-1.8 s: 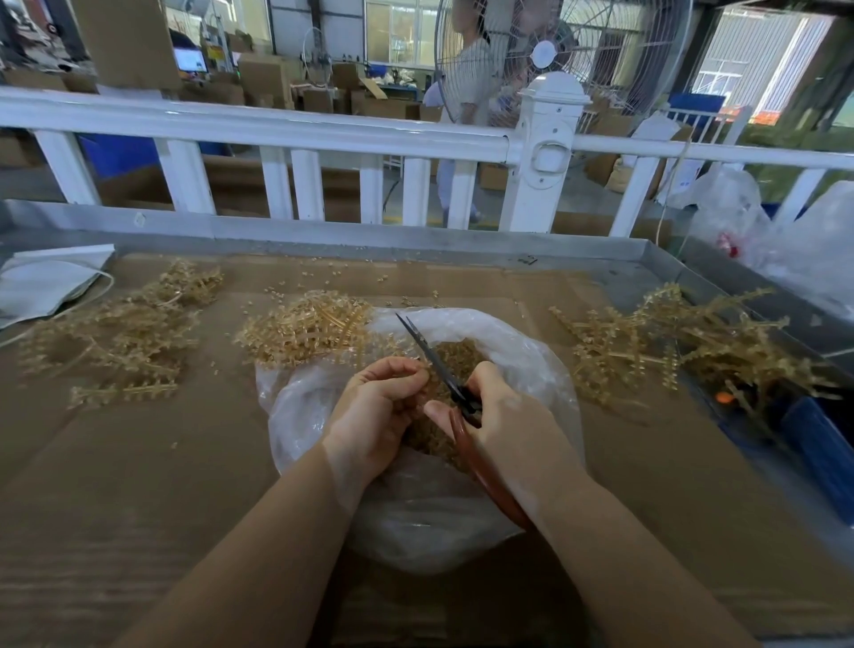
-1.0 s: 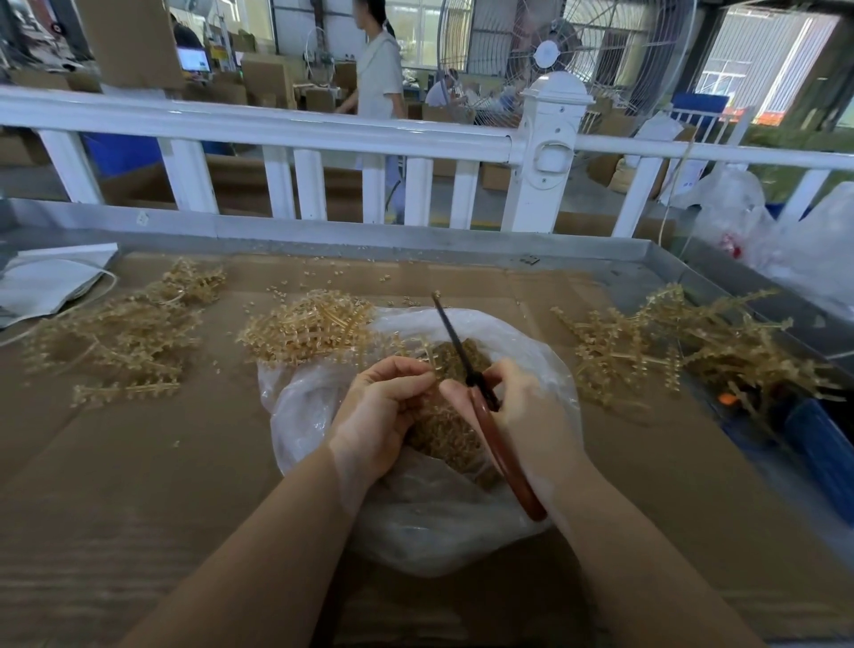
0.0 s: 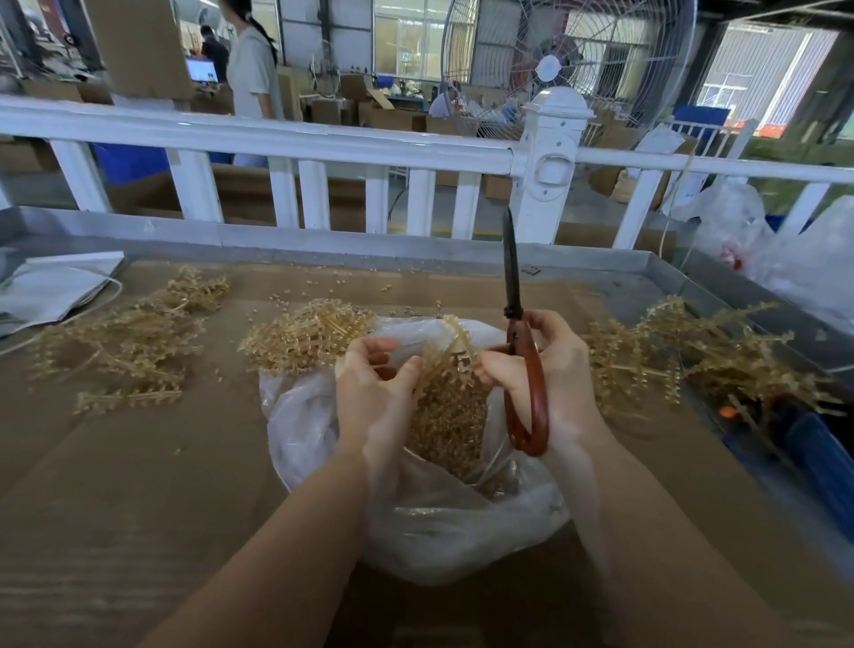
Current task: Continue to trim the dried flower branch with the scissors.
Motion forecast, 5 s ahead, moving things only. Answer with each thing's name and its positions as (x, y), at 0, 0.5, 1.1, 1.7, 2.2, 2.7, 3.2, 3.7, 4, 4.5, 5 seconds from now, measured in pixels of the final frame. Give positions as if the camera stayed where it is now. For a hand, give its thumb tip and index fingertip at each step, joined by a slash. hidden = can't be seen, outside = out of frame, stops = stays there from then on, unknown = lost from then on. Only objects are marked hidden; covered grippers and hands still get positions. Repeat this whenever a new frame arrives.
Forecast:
scissors with red-brown handles: (516, 327) (522, 325) (497, 368) (504, 423) (491, 430) (472, 415) (472, 416) (469, 419) (471, 421) (467, 412) (465, 418)
small golden dried flower branch: (447, 354) (437, 347) (420, 366) (383, 328) (387, 320) (420, 348) stops
left hand: (418, 351)/(397, 340) (441, 362)/(434, 362) (434, 389)/(430, 377) (392, 341)/(382, 337) (393, 341)/(384, 332) (421, 374)/(409, 356) (420, 378)/(413, 358) (422, 381)/(416, 365) (422, 381)/(418, 366) (428, 385)/(425, 360) (420, 384)/(422, 371)
right hand: (478, 362)/(500, 319) (481, 357)/(505, 319) (480, 378)/(492, 357) (466, 422)/(489, 425) (452, 430)/(478, 430) (432, 416)/(467, 418) (430, 416)/(462, 412) (427, 416)/(461, 410) (428, 422)/(463, 414) (424, 411)/(460, 408) (420, 423)/(459, 408)

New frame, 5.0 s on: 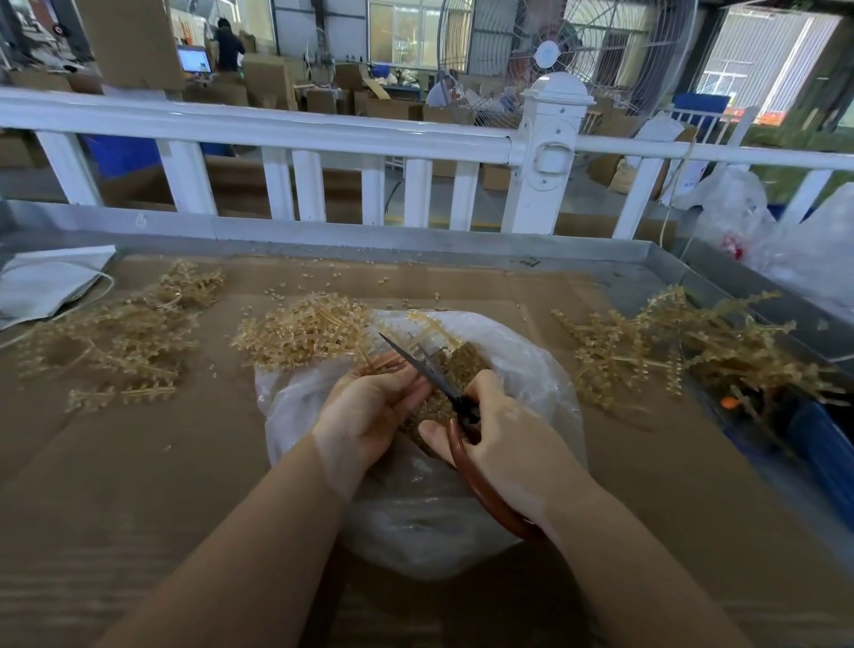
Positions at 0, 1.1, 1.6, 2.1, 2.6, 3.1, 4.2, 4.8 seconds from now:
scissors with red-brown handles: (463, 412) (467, 412) (468, 412) (464, 409) (465, 407) (482, 418) (469, 386) (497, 394)
small golden dried flower branch: (415, 346) (417, 350) (421, 351) (421, 358) (419, 357) (417, 356) (410, 355) (372, 316)
left hand: (418, 378)/(420, 365) (423, 381)/(427, 370) (423, 381)/(431, 375) (427, 384)/(429, 372) (422, 384)/(430, 377) (415, 372)/(406, 365) (431, 384)/(422, 375) (373, 327)/(367, 324)
right hand: (418, 417)/(458, 401) (421, 415)/(460, 407) (424, 415)/(463, 406) (419, 414)/(454, 398) (423, 412)/(462, 400) (446, 426)/(475, 400) (447, 387)/(455, 368) (478, 392)/(483, 371)

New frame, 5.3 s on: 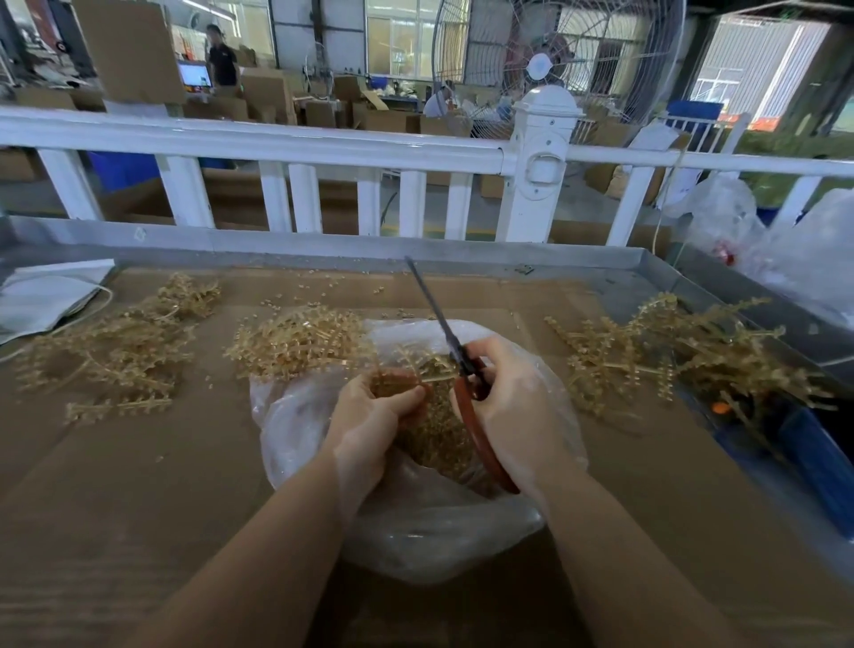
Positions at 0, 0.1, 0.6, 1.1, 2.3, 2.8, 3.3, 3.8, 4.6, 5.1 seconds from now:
scissors with red-brown handles: (468, 373) (459, 382) (449, 384) (457, 377) (484, 405) (467, 424) (454, 412) (455, 417) (496, 411) (478, 400)
small golden dried flower branch: (416, 371) (413, 371) (403, 367) (410, 369) (374, 328) (365, 329) (402, 352) stops
left hand: (424, 391)/(413, 378) (426, 395)/(418, 380) (439, 404)/(427, 388) (440, 405)/(432, 394) (383, 342)/(372, 339) (368, 346)/(362, 339) (404, 373)/(406, 365) (407, 378)/(412, 369) (396, 364)/(385, 361) (403, 370)/(392, 361)
right hand: (453, 378)/(452, 363) (441, 385)/(440, 367) (433, 393)/(434, 365) (435, 388)/(442, 361) (440, 403)/(462, 400) (424, 434)/(458, 426) (412, 416)/(448, 411) (413, 418)/(450, 410) (465, 415)/(489, 408) (431, 406)/(462, 402)

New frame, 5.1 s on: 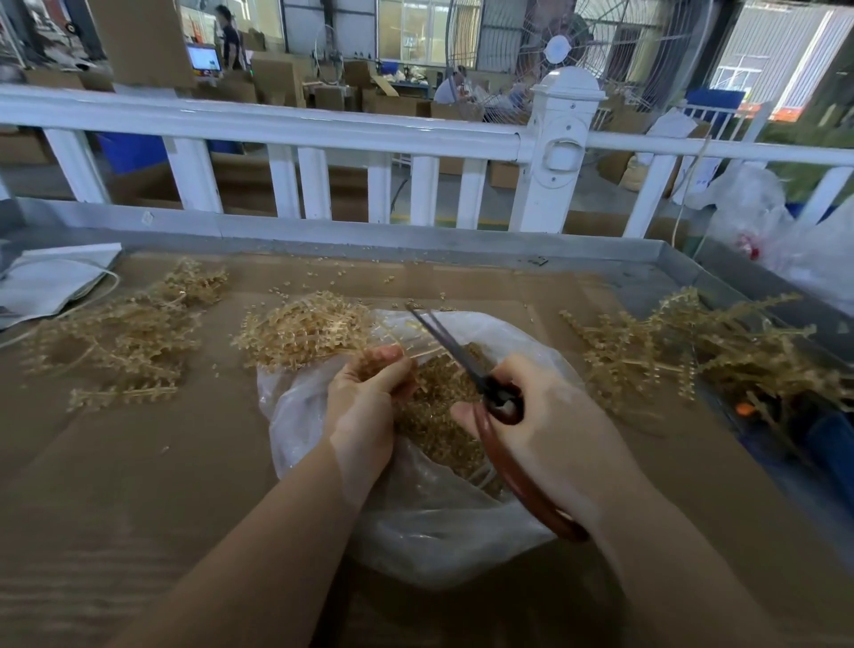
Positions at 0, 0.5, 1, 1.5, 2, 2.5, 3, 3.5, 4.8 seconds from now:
scissors with red-brown handles: (494, 397) (463, 405) (459, 415) (465, 410) (464, 412) (458, 415) (458, 420) (459, 414) (466, 412)
small golden dried flower branch: (415, 347) (404, 355) (397, 365) (402, 361) (405, 359) (403, 356) (406, 360) (407, 361) (416, 375)
right hand: (444, 402)/(477, 398) (423, 412)/(459, 405) (417, 427)/(451, 401) (425, 425)/(459, 413) (423, 418)/(464, 413) (419, 422)/(457, 414) (419, 429)/(455, 416) (422, 425)/(461, 415) (429, 414)/(460, 414)

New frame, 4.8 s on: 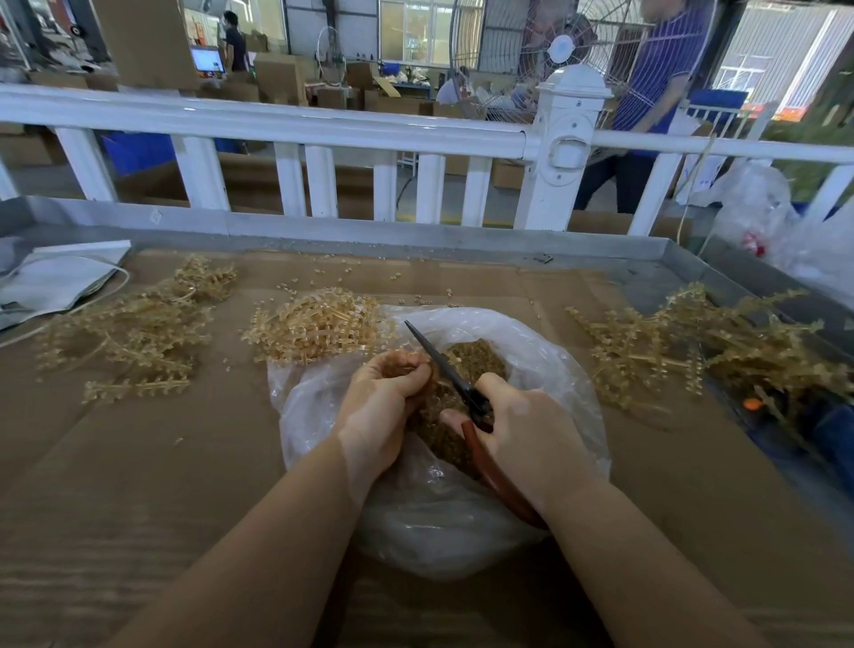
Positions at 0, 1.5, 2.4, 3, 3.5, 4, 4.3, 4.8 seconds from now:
scissors with red-brown handles: (476, 405) (481, 399) (498, 398) (500, 404) (489, 421) (476, 422) stops
small golden dried flower branch: (426, 369) (441, 356) (441, 363) (437, 348) (416, 315) (415, 331) (417, 331) (422, 343)
left hand: (431, 371)/(420, 363) (423, 372)/(424, 363) (420, 348)/(426, 354) (422, 364)/(428, 349) (418, 356)/(411, 325) (421, 367)/(419, 335) (423, 372)/(419, 342) (436, 393)/(426, 368)
right hand: (440, 407)/(470, 407) (450, 416)/(473, 379) (451, 414)/(478, 391) (459, 414)/(482, 408) (447, 424)/(475, 426) (432, 428)/(463, 419) (435, 425)/(463, 419) (438, 423)/(473, 424)

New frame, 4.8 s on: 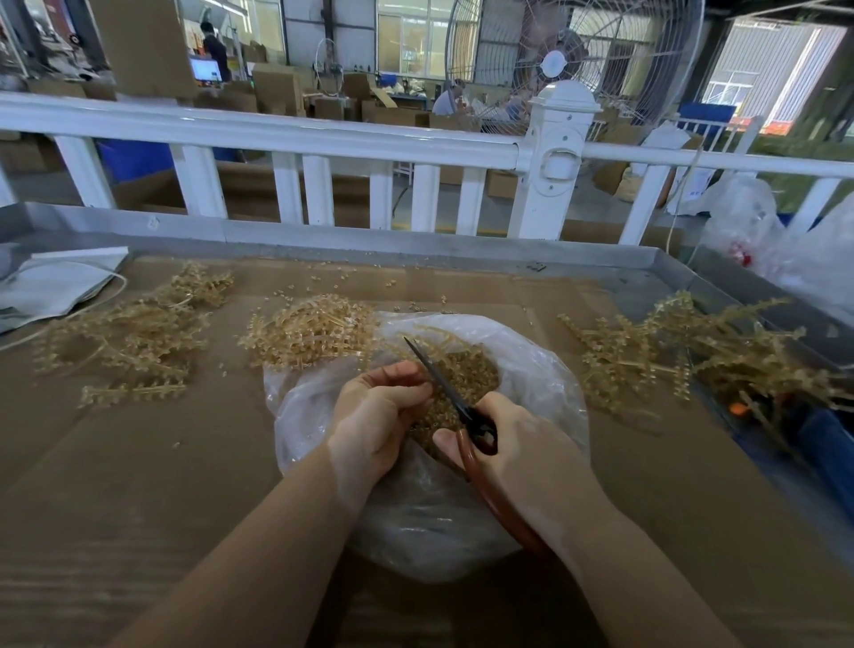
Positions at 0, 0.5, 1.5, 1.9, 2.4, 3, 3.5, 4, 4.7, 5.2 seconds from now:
scissors with red-brown handles: (474, 424) (474, 427) (472, 427) (473, 431) (471, 423) (466, 421) (460, 417) (462, 422) (460, 417) (458, 414)
small golden dried flower branch: (416, 349) (415, 346) (418, 353) (424, 358) (438, 361) stops
left hand: (429, 397)/(420, 373) (419, 380)/(392, 367) (423, 383)/(399, 369) (409, 369)/(406, 358) (408, 370)/(401, 362) (408, 369)/(414, 365) (412, 373)/(415, 370) (407, 367)/(410, 364) (413, 370)/(409, 369) (410, 371)/(404, 369)
right hand: (431, 426)/(465, 428) (430, 440)/(466, 428) (434, 431)/(465, 415) (435, 432)/(463, 414) (430, 434)/(467, 421) (425, 432)/(459, 423) (421, 419)/(454, 410) (421, 432)/(456, 418) (420, 424)/(458, 416) (420, 421)/(452, 403)

